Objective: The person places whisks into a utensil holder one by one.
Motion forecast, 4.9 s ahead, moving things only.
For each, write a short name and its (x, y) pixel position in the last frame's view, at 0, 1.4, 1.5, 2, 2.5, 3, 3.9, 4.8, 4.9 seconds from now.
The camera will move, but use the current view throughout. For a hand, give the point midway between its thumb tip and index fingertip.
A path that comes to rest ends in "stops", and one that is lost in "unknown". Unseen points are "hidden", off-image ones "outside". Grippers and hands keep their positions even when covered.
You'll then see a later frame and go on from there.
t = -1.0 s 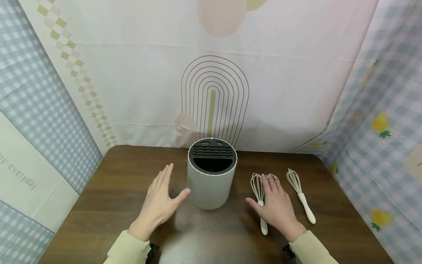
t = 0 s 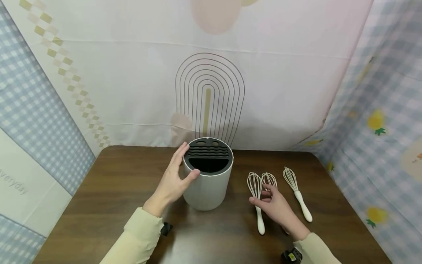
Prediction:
white whisk: (257, 202) (256, 201) (256, 201) (256, 200) (257, 181) (257, 169) (256, 155) (243, 143) (240, 144)
right hand: (259, 190) (255, 205) (255, 205) (255, 204) (256, 184) (255, 171) (255, 157) (243, 145) (239, 145)

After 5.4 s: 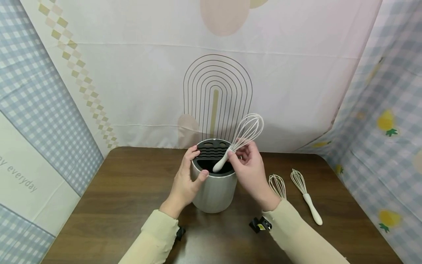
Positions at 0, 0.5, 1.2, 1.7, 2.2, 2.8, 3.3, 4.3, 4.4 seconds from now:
white whisk: (233, 147) (225, 152) (215, 161) (211, 160) (207, 159) stops
right hand: (234, 147) (227, 151) (222, 154) (224, 154) (256, 157) (280, 184) (288, 199) (290, 205) (290, 205)

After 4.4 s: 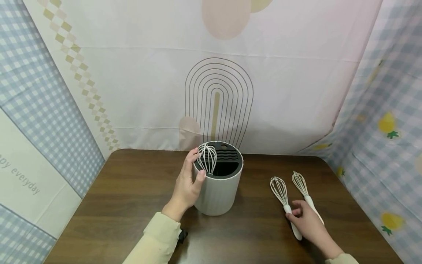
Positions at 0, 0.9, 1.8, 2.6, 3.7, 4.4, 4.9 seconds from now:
white whisk: (287, 207) (294, 192) (277, 163) (261, 144) (228, 154) (223, 156) (223, 161)
right hand: (291, 208) (294, 194) (276, 165) (259, 147) (231, 152) (228, 154) (229, 155)

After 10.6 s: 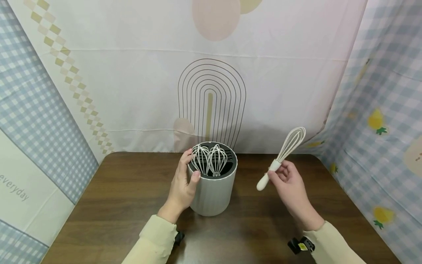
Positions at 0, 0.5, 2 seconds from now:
white whisk: (277, 163) (268, 152) (240, 151)
right hand: (272, 167) (264, 153) (239, 149)

